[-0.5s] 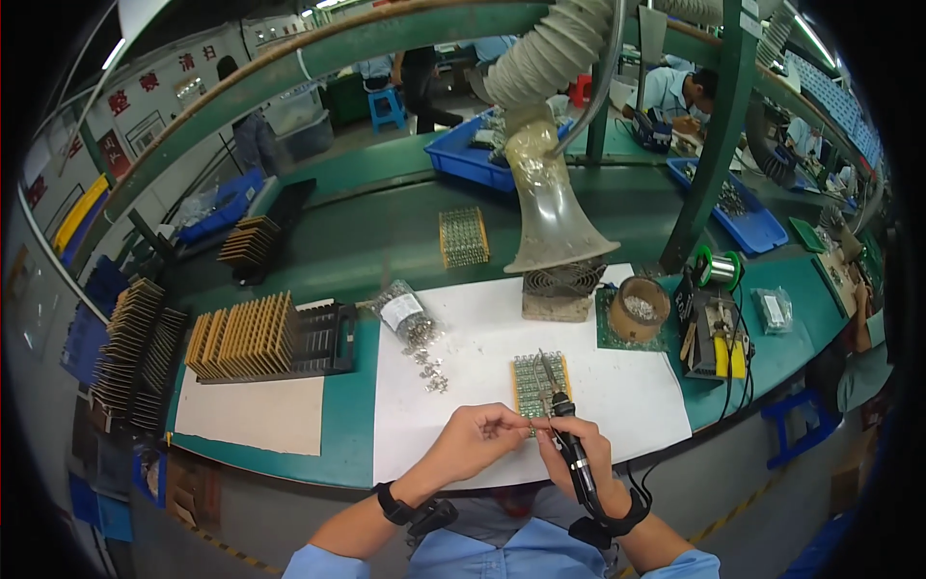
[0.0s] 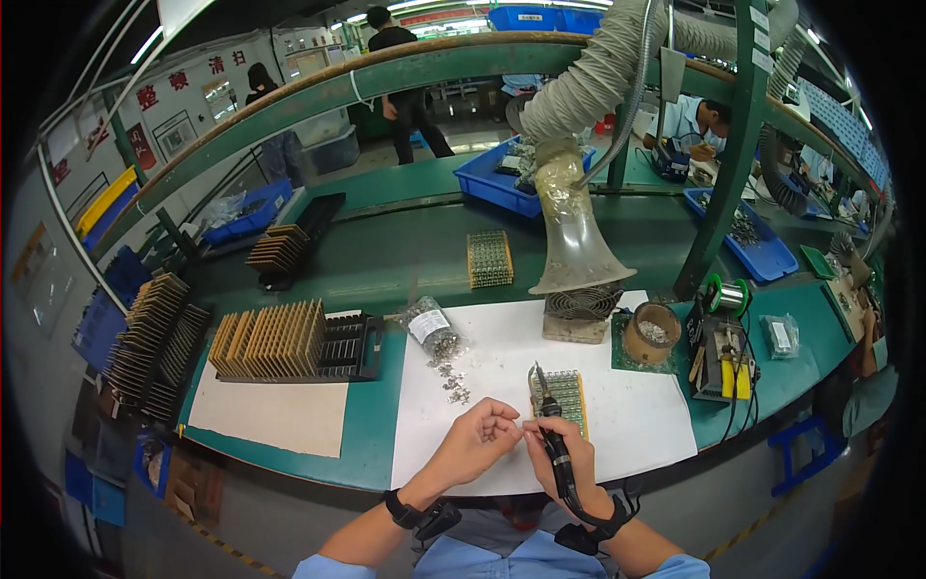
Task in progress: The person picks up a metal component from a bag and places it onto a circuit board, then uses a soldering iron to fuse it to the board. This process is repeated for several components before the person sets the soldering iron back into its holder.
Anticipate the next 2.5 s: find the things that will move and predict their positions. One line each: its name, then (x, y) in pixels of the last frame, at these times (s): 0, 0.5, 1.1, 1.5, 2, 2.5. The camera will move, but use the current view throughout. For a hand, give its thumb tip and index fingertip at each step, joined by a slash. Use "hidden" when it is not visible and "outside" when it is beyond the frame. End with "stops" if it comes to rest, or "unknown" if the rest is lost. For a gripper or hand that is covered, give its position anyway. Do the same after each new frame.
black soldering iron: (553, 430) (553, 431) (575, 432) (594, 451) (615, 448) (653, 418)
small metal component: (521, 427) (524, 431) (544, 436) (560, 451) hidden hidden
left hand: (517, 433)/(517, 426) (522, 436)/(518, 426) (536, 441)/(539, 437) (547, 454)/(554, 454) (556, 438)/(553, 438) (574, 405)/(569, 405)
right hand: (529, 438)/(540, 421) (532, 443)/(543, 426) (544, 446)/(565, 432) (559, 461)/(583, 449) (585, 465)/(611, 444) (649, 441)/(663, 411)

